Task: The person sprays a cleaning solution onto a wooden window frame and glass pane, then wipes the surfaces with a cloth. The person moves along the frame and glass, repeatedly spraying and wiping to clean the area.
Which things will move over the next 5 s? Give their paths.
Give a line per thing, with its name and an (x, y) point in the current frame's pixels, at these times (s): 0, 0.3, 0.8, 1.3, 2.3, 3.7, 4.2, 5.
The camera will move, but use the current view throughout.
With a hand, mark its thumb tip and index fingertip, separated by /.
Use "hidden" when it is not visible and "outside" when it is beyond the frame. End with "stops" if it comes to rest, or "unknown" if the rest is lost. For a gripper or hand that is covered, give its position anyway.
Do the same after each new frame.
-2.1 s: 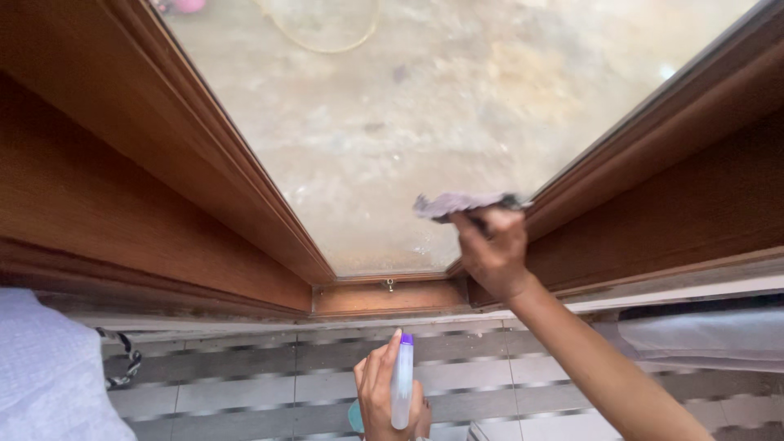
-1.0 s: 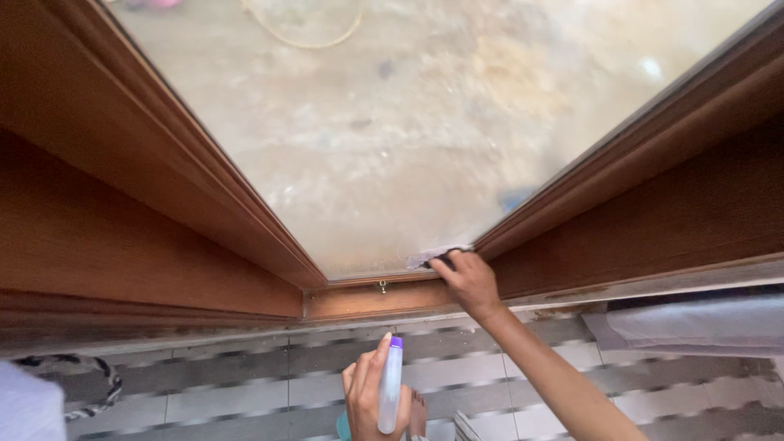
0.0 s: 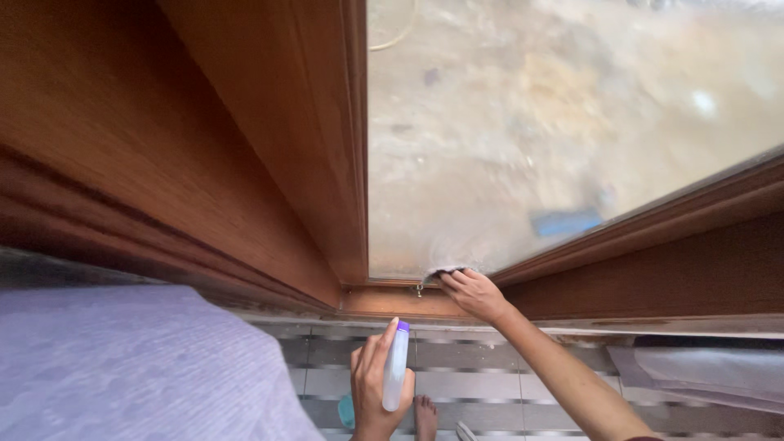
spray bottle with purple nozzle: (394, 371) (392, 365) (379, 379) (380, 379) (393, 378) (366, 373) (364, 379) (363, 382)
purple-gray cleaning cloth: (447, 272) (421, 245) (390, 260) (390, 235) (489, 261) (464, 259) (368, 234) (383, 226)
left hand: (401, 371)/(393, 318) (400, 366)/(393, 315) (388, 377)/(379, 326) (386, 378)/(381, 328) (401, 379)/(393, 332) (374, 374)/(368, 323) (374, 379)/(369, 327) (370, 381)/(363, 331)
right hand: (453, 291)/(434, 272) (435, 262)/(412, 244) (395, 276)/(375, 259) (404, 256)/(380, 234) (491, 287)/(479, 274) (473, 283)/(458, 272) (381, 271)/(373, 258) (381, 254)/(367, 241)

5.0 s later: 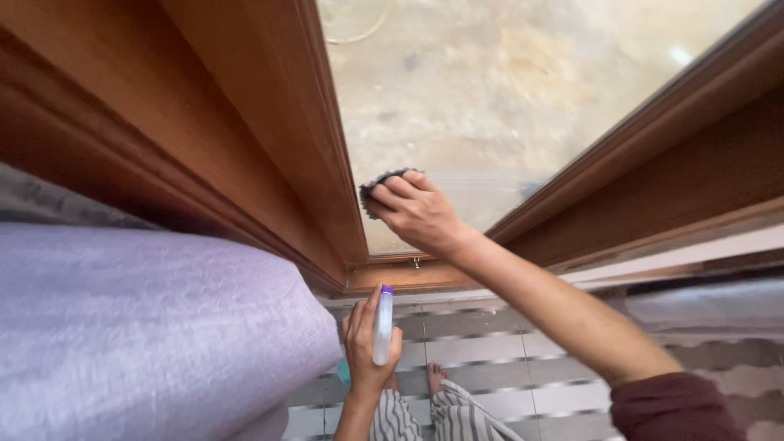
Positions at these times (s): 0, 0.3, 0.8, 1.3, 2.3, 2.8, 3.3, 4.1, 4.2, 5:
spray bottle with purple nozzle: (382, 330) (389, 329) (431, 326) (429, 320) (415, 315) (428, 296) (429, 308) (406, 316) (403, 319) (389, 330)
purple-gray cleaning cloth: (385, 186) (457, 188) (498, 204) (467, 241) (456, 232) (514, 182) (464, 235) (405, 227) (414, 236) (381, 227)
left hand: (388, 329)/(377, 285) (395, 331)/(386, 283) (438, 328)/(427, 283) (435, 319)/(424, 275) (423, 317)/(411, 273) (434, 299)/(426, 254) (437, 312)/(429, 265) (415, 318)/(402, 274) (411, 321)/(398, 277) (395, 331)/(380, 290)
right hand: (386, 212)/(372, 201) (462, 209)/(444, 200) (486, 217)/(484, 208) (477, 251)/(466, 241) (459, 246)/(444, 237) (511, 195)/(508, 195) (473, 244)/(460, 235) (415, 247)/(400, 234) (421, 255)/(407, 241) (389, 244)/(373, 231)

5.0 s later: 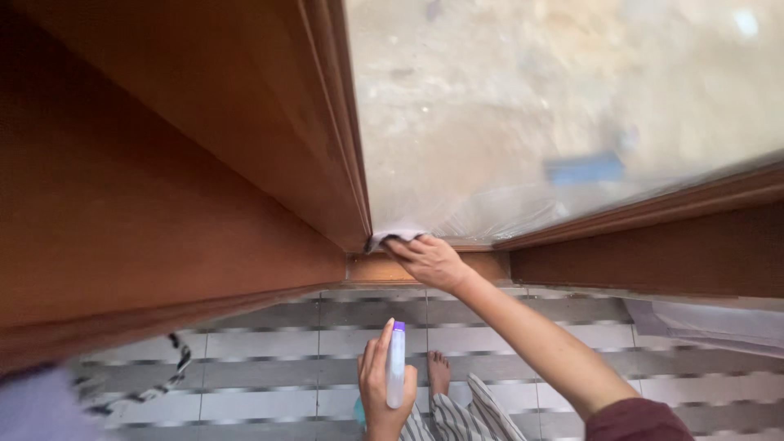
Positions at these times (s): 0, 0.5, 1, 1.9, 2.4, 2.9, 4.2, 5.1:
purple-gray cleaning cloth: (394, 239) (438, 250) (432, 254) (433, 255) (440, 254) (405, 254) (468, 258) (494, 258)
left hand: (402, 368)/(389, 321) (409, 365)/(402, 318) (409, 380)/(400, 332) (411, 361)/(408, 319) (407, 365)/(402, 321) (409, 365)/(402, 321) (410, 361)/(405, 316) (415, 363)/(410, 317)
right hand: (402, 259)/(385, 243) (454, 273)/(442, 259) (448, 278)/(446, 271) (445, 285)/(443, 276) (454, 271)/(445, 261) (416, 279)/(411, 267) (484, 276)/(478, 264) (507, 279)/(502, 265)

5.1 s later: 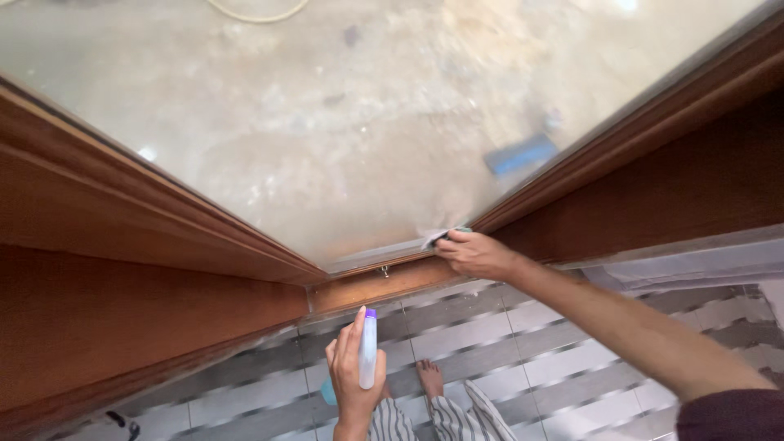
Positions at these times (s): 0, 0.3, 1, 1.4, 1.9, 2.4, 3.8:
spray bottle with purple nozzle: (366, 353) (361, 353) (350, 368) (348, 369) (387, 370) (402, 368) (362, 390)
purple-gray cleaning cloth: (442, 236) (375, 237) (436, 233) (320, 252) (449, 235) (537, 175) (400, 257)
left hand: (376, 352)/(361, 309) (372, 355)/(358, 312) (357, 367)/(342, 323) (356, 368)/(343, 324) (396, 368)/(385, 323) (412, 365)/(400, 318) (374, 385)/(350, 337)
right hand: (458, 254)/(452, 242) (405, 266)/(403, 257) (456, 256)/(453, 244) (349, 272)/(337, 263) (467, 252)/(455, 243) (557, 191)/(541, 178) (416, 264)/(388, 262)

